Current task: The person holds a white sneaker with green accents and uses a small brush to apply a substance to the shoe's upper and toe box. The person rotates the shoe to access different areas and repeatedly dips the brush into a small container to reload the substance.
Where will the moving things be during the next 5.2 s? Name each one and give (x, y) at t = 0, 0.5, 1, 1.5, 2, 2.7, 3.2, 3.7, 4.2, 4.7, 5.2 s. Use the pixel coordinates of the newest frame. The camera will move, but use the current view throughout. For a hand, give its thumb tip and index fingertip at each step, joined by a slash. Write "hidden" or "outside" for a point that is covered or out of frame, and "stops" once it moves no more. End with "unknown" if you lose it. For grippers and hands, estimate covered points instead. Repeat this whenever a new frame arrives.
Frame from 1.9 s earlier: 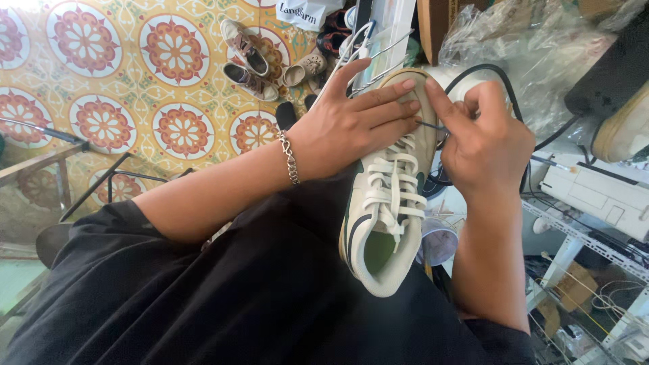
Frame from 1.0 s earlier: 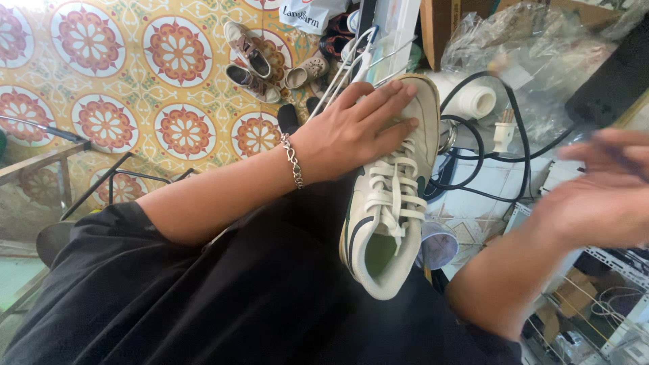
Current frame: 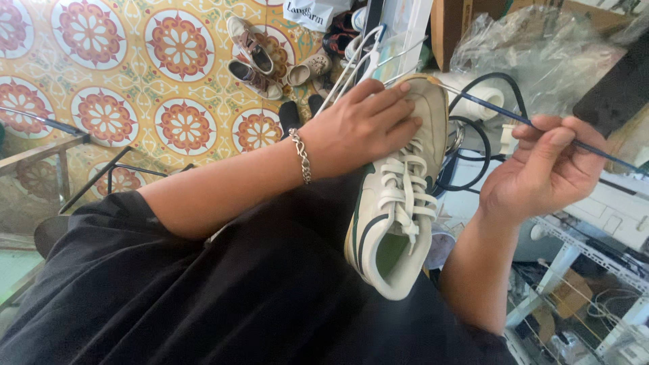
thin blue-handled brush: (532, 124) (532, 130) (532, 145) (537, 154) (543, 169) (538, 178) (461, 141) (515, 72) (598, 147) (566, 160) (561, 134)
left hand: (410, 125)/(412, 122) (407, 119)/(407, 123) (407, 118)/(409, 122) (407, 120)/(411, 122) (407, 122)/(415, 123) (402, 131)/(435, 121) (392, 139)/(423, 124) (405, 136)/(424, 130) (399, 125)/(408, 128) (399, 119)/(397, 127) (399, 118)/(395, 127)
right hand: (563, 129)/(569, 124) (561, 134)/(564, 130) (550, 145)/(551, 147) (558, 161)/(557, 158) (565, 180)/(564, 175) (567, 180)/(530, 162) (479, 139)/(455, 98) (470, 96)/(498, 111) outside (552, 135)/(582, 160) (539, 108)/(562, 123)

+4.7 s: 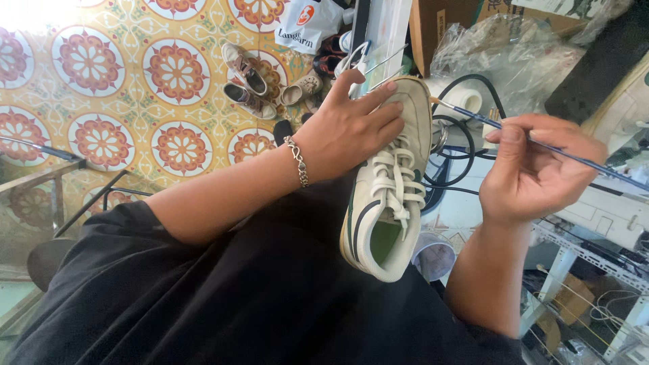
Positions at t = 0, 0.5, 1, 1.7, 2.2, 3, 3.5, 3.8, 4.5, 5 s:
white sneaker with green accents: (390, 179) (387, 180) (386, 179) (388, 179) (391, 191) (447, 78) (461, 96) (447, 99) (445, 102) (442, 98)
thin blue-handled brush: (532, 141) (525, 117) (513, 114) (581, 122) (571, 317) (473, 128) (491, 154) (562, 211) (548, 243) (496, 205)
left hand: (386, 118)/(384, 126) (385, 117)/(382, 126) (384, 116)/(383, 126) (377, 134)/(401, 124) (391, 179)/(414, 188) (419, 156)/(405, 135) (401, 167)/(436, 150) (385, 129)/(452, 167) (429, 144)/(439, 161) (406, 131)/(435, 160)
right hand: (518, 120)/(545, 138) (504, 97)/(524, 107) (473, 90)/(491, 107) (591, 149)/(621, 156) (561, 283)/(558, 264) (439, 123)/(483, 77) (468, 138)/(474, 115) (551, 194)/(548, 177) (593, 267)/(583, 233) (515, 209)/(500, 211)

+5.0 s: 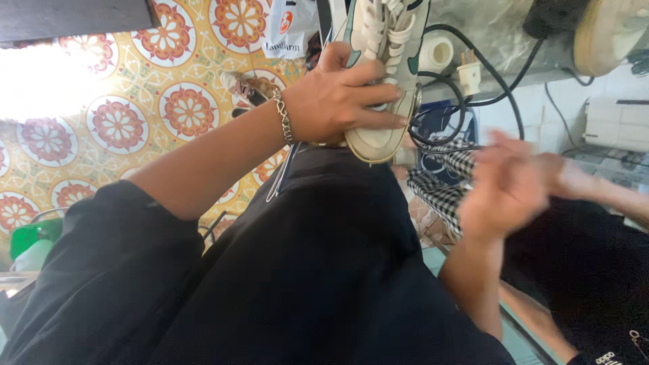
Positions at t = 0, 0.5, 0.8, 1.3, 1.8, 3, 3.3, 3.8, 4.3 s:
white sneaker with green accents: (385, 56) (392, 48) (388, 46) (381, 47) (381, 55) (381, 61) (379, 52) (390, 42) (385, 48)
thin blue-handled brush: (477, 149) (426, 121) (427, 131) (425, 129) (424, 126) (427, 123) (426, 125) (475, 136) (503, 193)
left hand: (363, 100)/(398, 121) (372, 105)/(396, 89) (365, 98)/(363, 98) (342, 169)/(342, 141) (330, 156)/(333, 140) (347, 173)/(348, 155) (358, 162)/(334, 152) (327, 130)/(411, 100) (369, 105)/(405, 108)
right hand: (498, 148)/(483, 155) (403, 129)/(398, 129) (405, 128)/(398, 120) (403, 129)/(399, 121) (403, 127)/(399, 118) (401, 128)/(398, 117) (401, 126)/(396, 122) (446, 133)/(443, 122) (547, 197)/(518, 185)

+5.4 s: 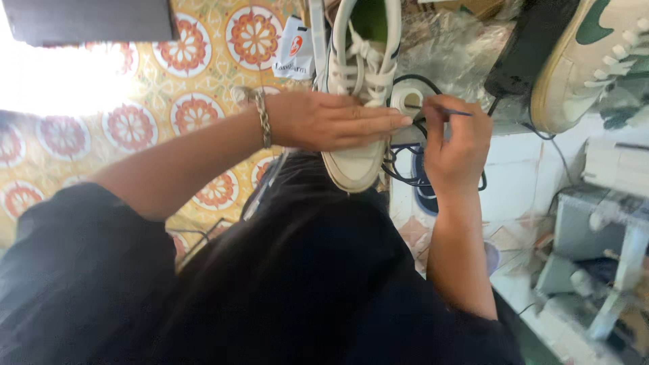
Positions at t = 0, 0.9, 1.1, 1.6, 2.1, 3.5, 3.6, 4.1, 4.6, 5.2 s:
white sneaker with green accents: (361, 86) (352, 74) (356, 80) (353, 81) (352, 83) (350, 81) (350, 81) (349, 83) (348, 85) (349, 79)
thin blue-handled brush: (441, 111) (428, 98) (458, 106) (495, 151) (479, 148) (379, 194) (379, 198) (371, 187) (367, 187) (437, 122)
left hand: (342, 109)/(390, 135) (354, 118)/(353, 117) (350, 116)/(361, 118) (346, 116)/(362, 117) (350, 113)/(358, 114) (353, 109)/(349, 108) (351, 111)/(349, 110) (352, 112)/(352, 111) (352, 114)/(348, 111) (350, 110)/(354, 111)
right hand: (427, 103)/(433, 98) (424, 87)/(420, 77) (478, 103)/(463, 94) (565, 187)/(551, 171) (514, 167)/(517, 172) (377, 199)/(379, 214) (381, 201)/(385, 217) (368, 192)/(374, 203) (366, 191)/(370, 195) (452, 126)/(461, 124)

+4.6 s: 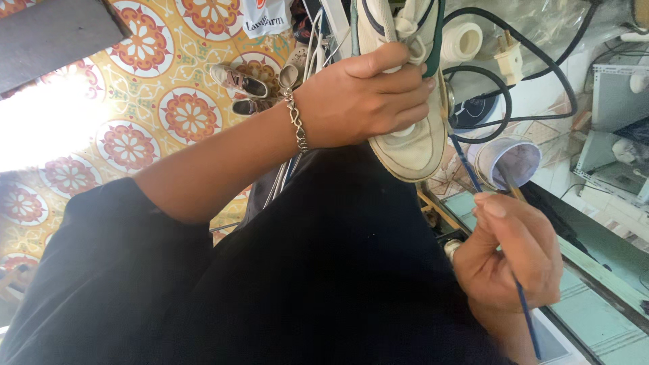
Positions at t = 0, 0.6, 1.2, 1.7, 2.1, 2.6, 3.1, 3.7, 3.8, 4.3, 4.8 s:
thin blue-handled brush: (487, 205) (571, 98) (503, 54) (492, 48) (544, 68) (601, 105) (594, 131) (593, 142) (581, 137) (579, 136) (537, 162)
left hand: (415, 100)/(408, 97) (414, 97)/(418, 95) (414, 97)/(411, 94) (407, 99)/(425, 93) (404, 103)/(421, 101) (409, 99)/(453, 75) (420, 97)/(434, 81) (426, 97)/(418, 90) (421, 97)/(413, 93) (418, 97)/(413, 93) (420, 96)/(409, 88)
right hand: (485, 209)/(496, 216) (604, 102)/(616, 94) (500, 38)/(487, 11) (479, 37)/outside (574, 70)/(561, 26) outside (626, 131)/(642, 116) (627, 152)/(643, 137) (610, 143)/(627, 125) (620, 162)/(618, 150) (573, 186)/(581, 181)

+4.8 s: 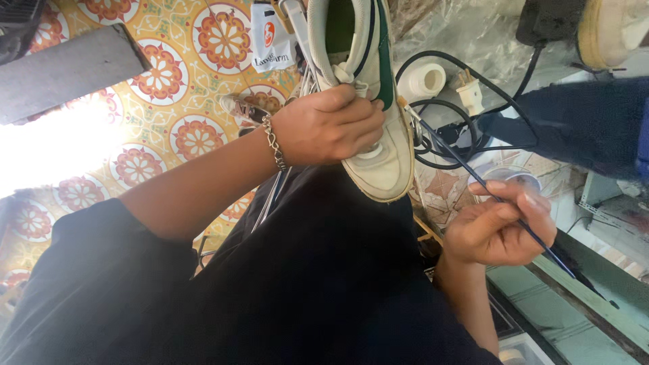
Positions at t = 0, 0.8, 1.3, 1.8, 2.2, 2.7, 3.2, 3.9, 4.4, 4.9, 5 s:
white sneaker with green accents: (360, 93) (359, 93) (360, 91) (361, 95) (363, 98) (373, 103) (380, 98) (379, 88) (374, 84) (369, 83) (368, 84)
thin blue-handled brush: (485, 186) (454, 158) (456, 136) (469, 179) (631, 258) outside (642, 93) (613, 103) (487, 75) (456, 78) (454, 78)
left hand: (378, 124)/(371, 118) (378, 123)/(372, 117) (379, 128)/(371, 126) (375, 131)/(367, 128) (372, 129)/(378, 124) (371, 136)/(413, 124) (401, 93)/(410, 79) (397, 82)/(386, 77) (398, 75)/(390, 73) (393, 77)/(388, 71) (393, 78)/(388, 70)
right hand: (516, 208)/(524, 204) (475, 180)/(486, 175) (476, 154)/(480, 143) (475, 173)/(473, 165) (619, 244)/(610, 216) outside outside (620, 101)/(621, 78) (497, 68)/(480, 75) (447, 67)/(444, 59) (444, 67)/(442, 54)

